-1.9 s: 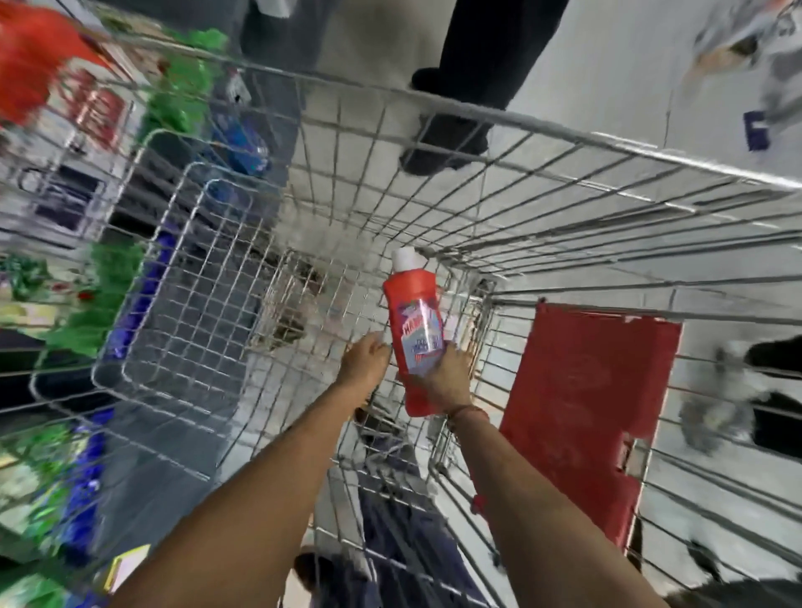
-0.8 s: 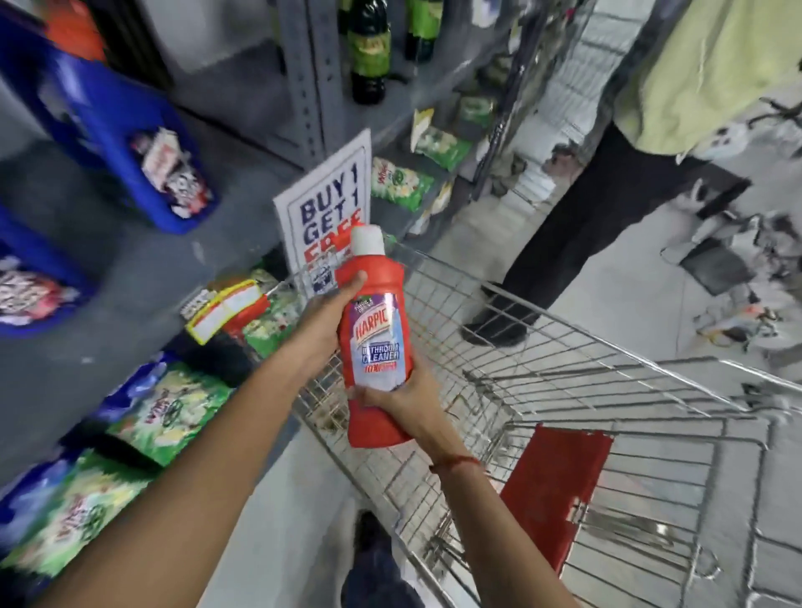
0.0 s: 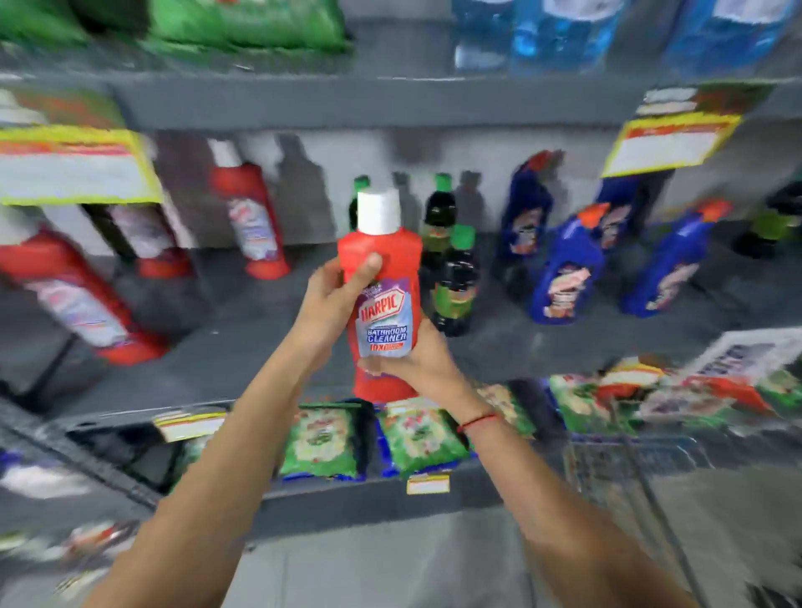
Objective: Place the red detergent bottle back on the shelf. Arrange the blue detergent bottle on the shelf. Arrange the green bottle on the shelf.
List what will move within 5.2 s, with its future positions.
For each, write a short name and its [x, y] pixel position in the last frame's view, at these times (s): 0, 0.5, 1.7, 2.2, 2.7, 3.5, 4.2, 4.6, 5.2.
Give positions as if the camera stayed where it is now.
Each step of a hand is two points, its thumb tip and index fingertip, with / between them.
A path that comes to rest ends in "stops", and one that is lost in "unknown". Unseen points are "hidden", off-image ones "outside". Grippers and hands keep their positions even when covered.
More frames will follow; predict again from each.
red Harpic bottle with white cap: [382, 307] [279, 298] [304, 301] [292, 308] [235, 292] stops
dark Sunny bottle with green cap: [404, 299] [404, 299] [404, 299] [404, 299] [404, 299] [404, 299] [404, 299] [404, 299] [358, 309]
left hand: [377, 262]/[385, 267] [230, 264]/[234, 258] [170, 347]/[105, 345] [174, 349]/[118, 349] [298, 358]/[260, 346] [570, 323]/[544, 304] [574, 319]/[544, 306] [546, 322]/[525, 300] [401, 335]/[362, 312]
right hand: [361, 364]/[372, 321] [237, 342]/[254, 304] [247, 346]/[262, 313] [248, 348]/[262, 313] [409, 344]/[415, 336] [629, 316]/[673, 306] [626, 300]/[679, 291] [622, 312]/[668, 312] [440, 329]/[468, 298]

